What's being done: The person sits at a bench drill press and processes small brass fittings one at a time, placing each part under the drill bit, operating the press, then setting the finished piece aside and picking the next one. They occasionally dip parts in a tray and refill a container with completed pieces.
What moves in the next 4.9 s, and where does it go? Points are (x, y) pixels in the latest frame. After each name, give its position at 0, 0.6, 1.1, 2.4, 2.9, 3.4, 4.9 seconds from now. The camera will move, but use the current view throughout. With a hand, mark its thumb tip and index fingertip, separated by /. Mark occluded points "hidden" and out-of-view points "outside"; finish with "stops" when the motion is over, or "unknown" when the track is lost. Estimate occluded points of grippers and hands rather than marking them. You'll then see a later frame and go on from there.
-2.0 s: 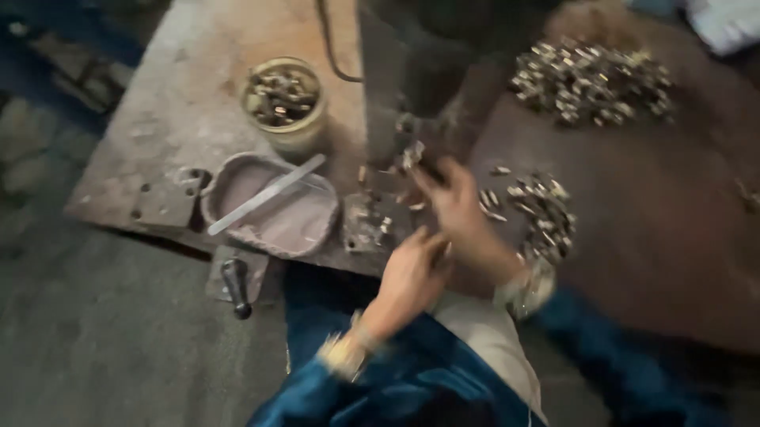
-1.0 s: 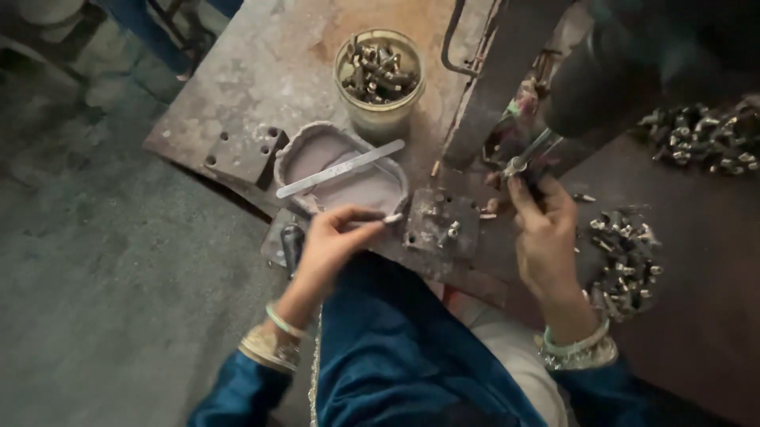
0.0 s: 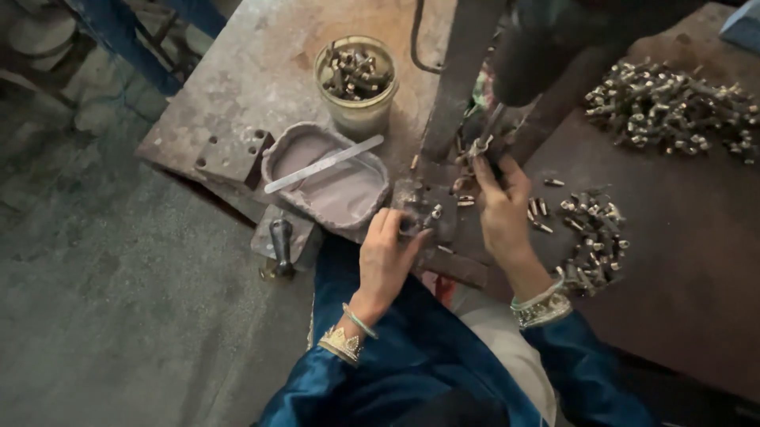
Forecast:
small brass valve fitting: (432, 216) (432, 216) (432, 216) (461, 188) (476, 150) (471, 155) (478, 162)
dark-handled brass pin: (410, 230) (410, 227) (410, 224) hidden hidden (412, 201) (412, 201)
left hand: (422, 232)/(410, 221) (418, 202)/(415, 181) (422, 228)/(416, 204) (463, 201)/(461, 179) (451, 197)/(462, 177) (525, 204)/(538, 195) (369, 228)/(373, 218)
right hand: (477, 160)/(470, 152) (479, 163)/(474, 154) (480, 171)/(472, 160) (465, 209)/(471, 189) (480, 166)/(473, 158) (480, 165)/(470, 150) (477, 176)/(470, 171)

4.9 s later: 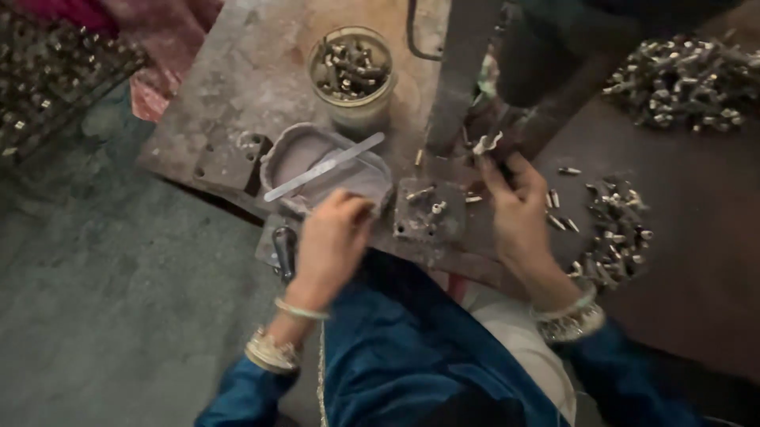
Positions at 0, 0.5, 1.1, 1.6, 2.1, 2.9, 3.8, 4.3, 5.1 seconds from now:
small brass valve fitting: (486, 146) (485, 144) (480, 146) (486, 131) (482, 145) (474, 152) hidden hidden hidden
small brass valve fitting: (437, 211) (437, 211) (437, 211) (437, 211) (437, 211) (437, 211) (442, 200) (489, 134) (497, 121)
dark-handled brass pin: (369, 210) (347, 205) (415, 232) (418, 220) (420, 208) hidden (414, 185) stops
left hand: (374, 222)/(377, 211) (354, 208)/(356, 199) (421, 237)/(417, 224) (422, 203)/(423, 180) (427, 217)/(426, 197) (429, 178)/(417, 141) (396, 148)/(394, 124) (469, 149)/(469, 119) (529, 224)/(536, 214)
right hand: (485, 161)/(477, 156) (483, 158)/(476, 148) (483, 155)/(474, 144) (484, 155)/(476, 146) (482, 157)/(473, 147) (484, 172)/(475, 155) (467, 219)/(465, 200) (483, 155)/(479, 141) (482, 148)/(474, 134)

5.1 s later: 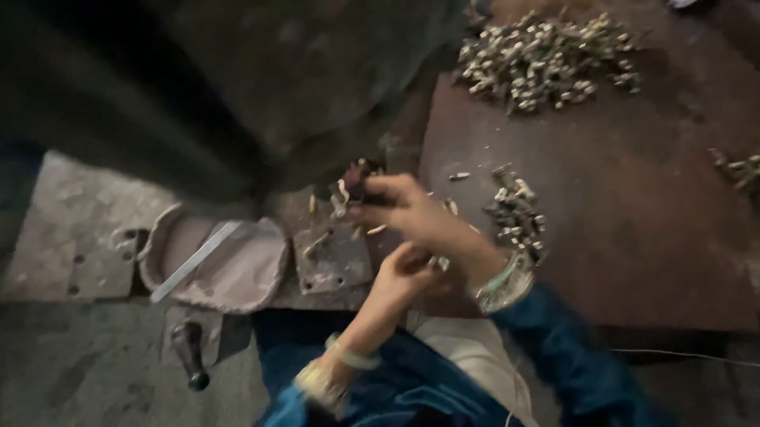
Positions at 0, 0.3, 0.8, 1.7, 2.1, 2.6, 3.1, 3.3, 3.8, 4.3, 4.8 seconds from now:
small brass valve fitting: (341, 197) (326, 211) (330, 225) (291, 235) (285, 233) (305, 237) (311, 230) (314, 228) (321, 225) hidden hidden
small brass valve fitting: hidden (398, 281) (376, 276) (342, 270) (342, 270) (342, 270) (342, 270) (342, 270) (342, 270) (346, 279) (345, 263)
dark-handled brass pin: hidden hidden hidden hidden (268, 290) (323, 299) hidden hidden hidden hidden hidden
left hand: (433, 260)/(439, 246) (376, 308)/(380, 277) (365, 275)/(367, 256) (260, 303)/(263, 295) (264, 300)/(266, 290) (332, 304)/(326, 292) (326, 271)/(323, 256) (325, 275)/(319, 250) (272, 280)/(244, 244) (323, 282)/(317, 260) (331, 275)/(318, 254)
right hand: (356, 209)/(348, 195) (353, 211)/(337, 203) (357, 210)/(343, 200) (351, 217)/(342, 206) (350, 219)/(339, 208) (353, 219)/(345, 211) (356, 218)/(348, 207) (358, 222)/(351, 215) (366, 227)/(357, 216) (367, 288)/(365, 275) (384, 275)/(364, 254)

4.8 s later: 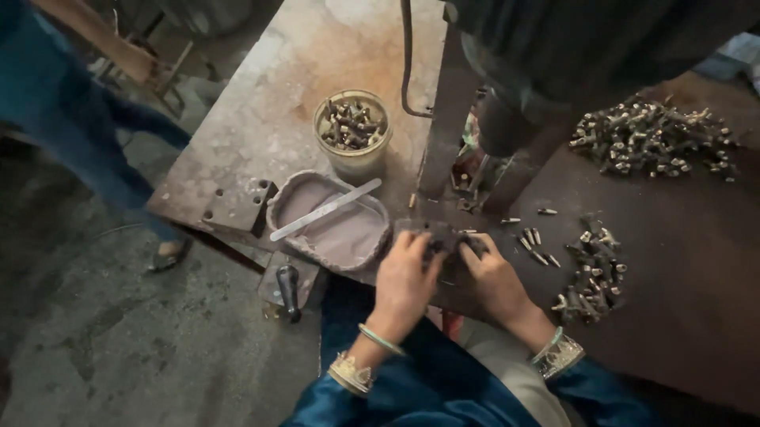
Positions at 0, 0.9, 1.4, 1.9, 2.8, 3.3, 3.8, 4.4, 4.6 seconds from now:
small brass valve fitting: (451, 243) (466, 209) (474, 187) (461, 187) (471, 185) (467, 196) stops
left hand: (437, 249)/(429, 228) (458, 214)/(434, 182) (517, 300)/(532, 279) (564, 259)/(557, 241) (491, 287)/(494, 273) (345, 257)/(351, 250) (391, 278)/(391, 268) (416, 267)/(420, 244) (418, 258)/(429, 233)
right hand: (468, 269)/(458, 245) (463, 221)/(458, 210) (471, 204)/(468, 196) (467, 205)/(465, 188) (475, 201)/(466, 190) (468, 208)/(462, 197) stops

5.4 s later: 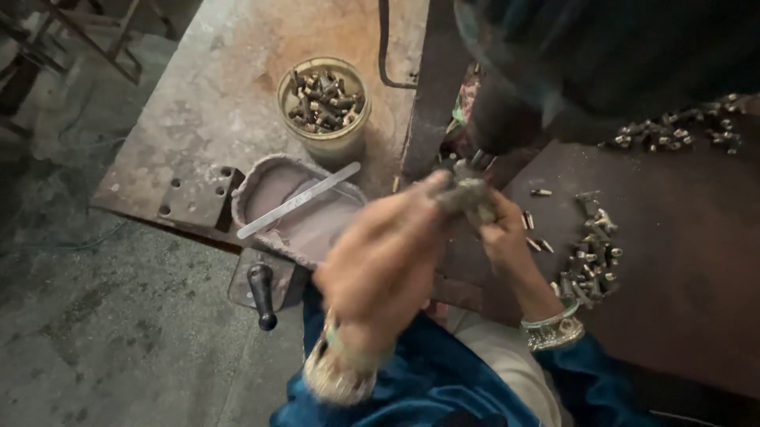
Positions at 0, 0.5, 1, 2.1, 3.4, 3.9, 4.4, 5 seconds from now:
small brass valve fitting: (439, 248) (440, 253) (448, 219) (477, 188) (450, 161) (463, 167) (459, 170) (454, 160)
left hand: (432, 210)/(421, 164) (424, 239)/(422, 217) (455, 245)/(445, 216) (288, 158)/(290, 143) (503, 255)/(503, 233) (457, 276)/(481, 248) (446, 272)/(467, 241) (435, 237)/(439, 201)
right hand: (472, 213)/(465, 198) (453, 266)/(448, 247) (457, 235)/(459, 216) (473, 200)/(464, 193) (471, 177)/(460, 160) (480, 187)/(464, 175) (477, 185)/(463, 172) (474, 180)/(461, 165)

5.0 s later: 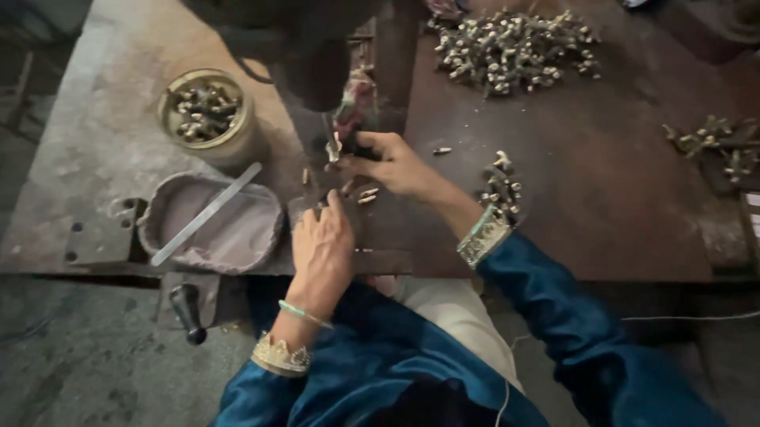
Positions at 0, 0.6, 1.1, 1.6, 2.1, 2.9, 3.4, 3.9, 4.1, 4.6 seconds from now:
small brass valve fitting: (334, 148) (333, 148) (333, 153) (341, 154) (343, 165) (345, 159) (344, 159) (347, 160) (347, 161) (346, 174)
dark-handled brass pin: hidden hidden hidden (256, 249) (244, 249) (304, 252) hidden hidden hidden hidden
left hand: (336, 227)/(329, 190) (380, 157)/(370, 150) (407, 221)/(408, 211) (267, 250)/(264, 237) (241, 254)/(247, 246) (307, 259)/(303, 251) (306, 219)/(294, 194) (309, 218)/(298, 210) (308, 238)/(303, 222) (284, 215)/(264, 182)
right hand: (346, 162)/(334, 151) (342, 163)/(331, 153) (343, 164)/(333, 157) (347, 172)/(341, 162) (350, 175)/(339, 165) (350, 173)/(339, 164) (349, 172)/(339, 163) (350, 175)/(341, 165) (352, 175)/(341, 166) (357, 184)/(346, 173)

